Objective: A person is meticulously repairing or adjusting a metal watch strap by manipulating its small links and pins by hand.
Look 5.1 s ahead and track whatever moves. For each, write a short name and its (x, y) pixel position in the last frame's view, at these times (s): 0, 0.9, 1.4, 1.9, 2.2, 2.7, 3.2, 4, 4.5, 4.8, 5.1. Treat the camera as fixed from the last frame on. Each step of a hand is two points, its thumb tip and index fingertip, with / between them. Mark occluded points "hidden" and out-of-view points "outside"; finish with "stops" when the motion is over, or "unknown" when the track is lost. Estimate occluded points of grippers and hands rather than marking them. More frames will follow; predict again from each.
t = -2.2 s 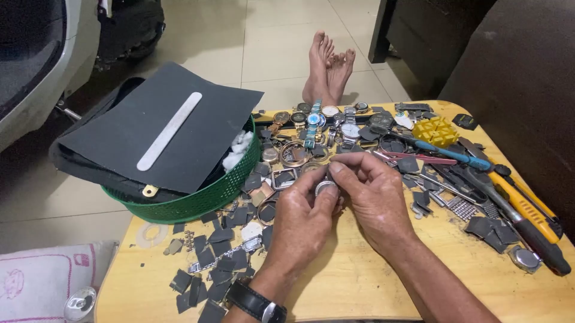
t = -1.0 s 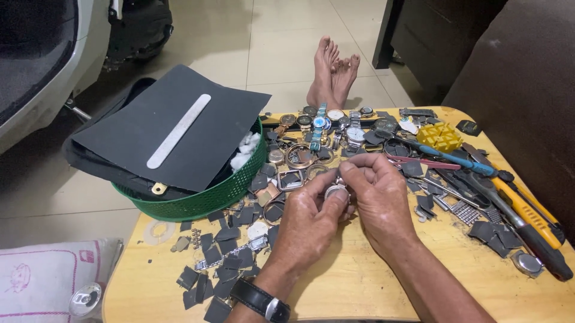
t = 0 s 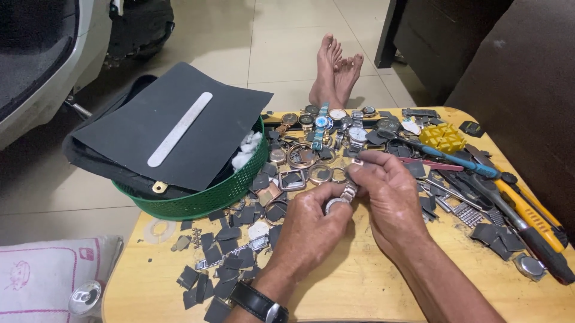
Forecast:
small dark sandpaper piece: hidden (363, 159) hidden hidden hidden hidden hidden hidden (350, 173) (357, 168) (362, 160)
left hand: (342, 210)/(355, 196) (342, 197)/(351, 197) (349, 204)/(350, 175) (346, 199)/(317, 161) (345, 203)/(322, 157) (344, 201)/(324, 161) (342, 202)/(319, 160) (345, 203)/(330, 167) (342, 206)/(346, 191) (342, 210)/(348, 196) (344, 212)/(349, 197)
right hand: (352, 172)/(360, 152) (373, 160)/(373, 151) (343, 166)/(352, 161) (344, 175)/(346, 161) (351, 179)/(351, 159) (352, 178)/(347, 164) (350, 181)/(347, 160) (351, 176)/(351, 163) (359, 175)/(360, 155) (365, 170)/(365, 155) (369, 164)/(366, 155)

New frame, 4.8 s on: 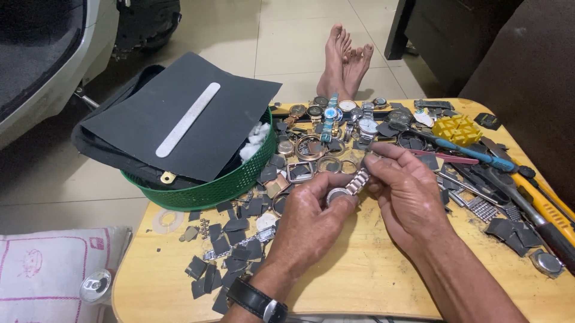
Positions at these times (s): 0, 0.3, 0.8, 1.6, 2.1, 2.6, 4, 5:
silver metal-link wristwatch: (348, 191) (350, 191) (344, 182) (341, 183) (348, 187) (349, 191) (338, 177) (348, 188)
left hand: (349, 202)/(356, 188) (351, 204)/(357, 189) (346, 195)/(345, 173) (349, 195)/(348, 163) (350, 201)/(344, 167) (350, 202)/(358, 185) (341, 186)/(341, 170) (353, 200)/(345, 168)
right hand: (373, 161)/(373, 146) (378, 155)/(374, 146) (381, 155)/(381, 148) (356, 172)/(356, 160) (364, 164)/(367, 153) (370, 163)/(374, 147) (359, 162)/(367, 151) (350, 160)/(358, 152)

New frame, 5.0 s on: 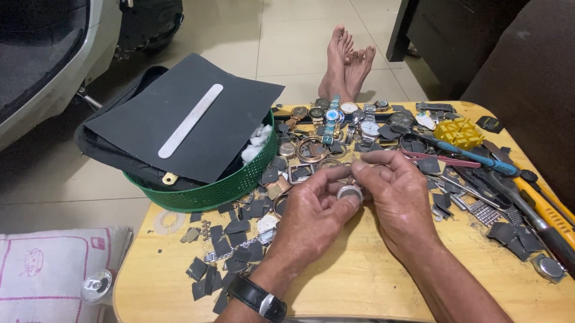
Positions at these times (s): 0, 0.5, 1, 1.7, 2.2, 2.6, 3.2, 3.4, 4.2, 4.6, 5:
silver metal-link wristwatch: (349, 191) (355, 193) (356, 193) (355, 187) (340, 183) (341, 184) (344, 182) (351, 186) (354, 189) (348, 182) (338, 187)
left hand: (354, 203)/(347, 171) (356, 211)/(353, 182) (352, 208)/(353, 187) (352, 204)/(352, 182) (351, 187)/(348, 166) (346, 189)/(345, 164) (345, 191)/(348, 165) (350, 198)/(353, 177) (356, 202)/(358, 186) (349, 194)/(347, 179) (349, 195)/(348, 172)
right hand: (352, 163)/(360, 155) (367, 168)/(377, 148) (374, 158)/(383, 147) (389, 149)/(391, 147) (345, 160)/(350, 146) (354, 168)/(355, 158) (361, 169)/(366, 151) (372, 161)/(371, 153) (380, 154)/(384, 149) (384, 150)/(387, 151) (349, 164)/(354, 163)

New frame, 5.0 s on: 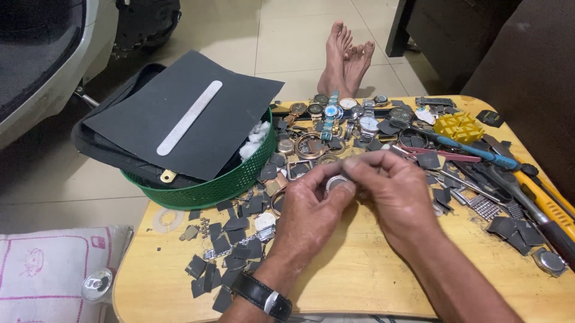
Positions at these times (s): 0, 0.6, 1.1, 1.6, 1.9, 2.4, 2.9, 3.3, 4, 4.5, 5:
silver metal-link wristwatch: (338, 183) (348, 190) (355, 192) (357, 190) (351, 188) (340, 177) (348, 184) (349, 185) (352, 188) stops
small dark sandpaper piece: (373, 151) (374, 148) (374, 145) (377, 146) (375, 147) (360, 163) hidden hidden hidden (374, 146) (374, 145)
left hand: (349, 190)/(348, 168) (356, 197)/(335, 156) (357, 204)/(347, 163) (359, 202)/(361, 186) (355, 198)/(357, 181) (346, 188)/(345, 167) (354, 195)/(350, 169) (356, 199)/(347, 168) (356, 202)/(358, 178) (354, 204)/(362, 184) (355, 202)/(361, 183)
right hand: (349, 160)/(354, 159) (358, 168)/(362, 152) (368, 162)/(381, 146) (376, 149)/(389, 139) (375, 155)/(387, 144) (368, 154)/(380, 149) (361, 160)/(371, 156) (360, 168)/(359, 157) (371, 164)/(376, 144) (377, 155)/(381, 145) (378, 154)/(384, 144)

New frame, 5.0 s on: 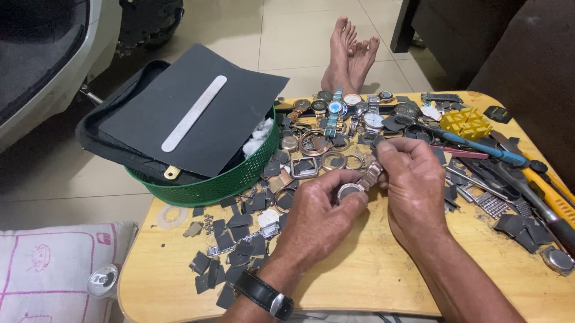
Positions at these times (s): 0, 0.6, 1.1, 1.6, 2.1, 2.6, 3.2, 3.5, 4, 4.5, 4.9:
silver metal-link wristwatch: (358, 187) (352, 183) (352, 183) (344, 176) (353, 183) (350, 181) (359, 188) (362, 190) (361, 185) (348, 169) (351, 171)
small dark sandpaper piece: (377, 142) (377, 142) (378, 144) hidden hidden hidden (368, 146) (375, 143) (376, 144) (372, 151) (370, 151)
left hand: (358, 199)/(364, 180) (351, 195)/(357, 178) (354, 195)/(358, 182) (348, 187)/(351, 167) (360, 194)/(354, 169) (356, 192)/(349, 166) (359, 202)/(357, 175) (360, 206)/(368, 182) (361, 200)/(365, 180) (348, 174)/(352, 161) (350, 168)/(352, 155)
right hand: (381, 151)/(387, 141) (380, 149)/(390, 141) (380, 157)/(389, 140) (365, 155)/(371, 152) (360, 154)/(369, 152) (359, 157)/(363, 150) (373, 146)/(382, 142) (383, 147)/(384, 138) (382, 148)/(382, 142) (379, 142)/(381, 139) (360, 149)/(368, 144)

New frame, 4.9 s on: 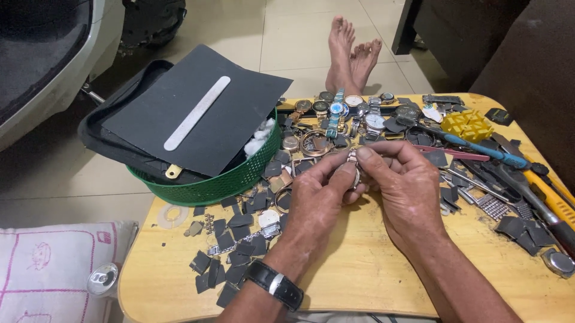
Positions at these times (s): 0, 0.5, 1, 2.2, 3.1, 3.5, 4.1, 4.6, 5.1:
silver metal-link wristwatch: (353, 170) (352, 171) (357, 178) (356, 184) (349, 185) (349, 182) stops
left hand: (352, 167)/(354, 155) (349, 169)/(347, 150) (355, 180)/(356, 165) (359, 189)/(367, 181) (361, 189)/(355, 155) (356, 187)/(349, 162) (353, 185)/(356, 173) (358, 191)/(361, 182) (354, 187)/(357, 181)
right hand: (363, 149)/(370, 144) (359, 151)/(361, 143) (377, 149)/(380, 141) (377, 154)/(384, 138) (356, 161)/(355, 151) (362, 151)/(365, 146) (359, 154)/(366, 145) (370, 151)/(379, 135) (371, 150)/(381, 136)

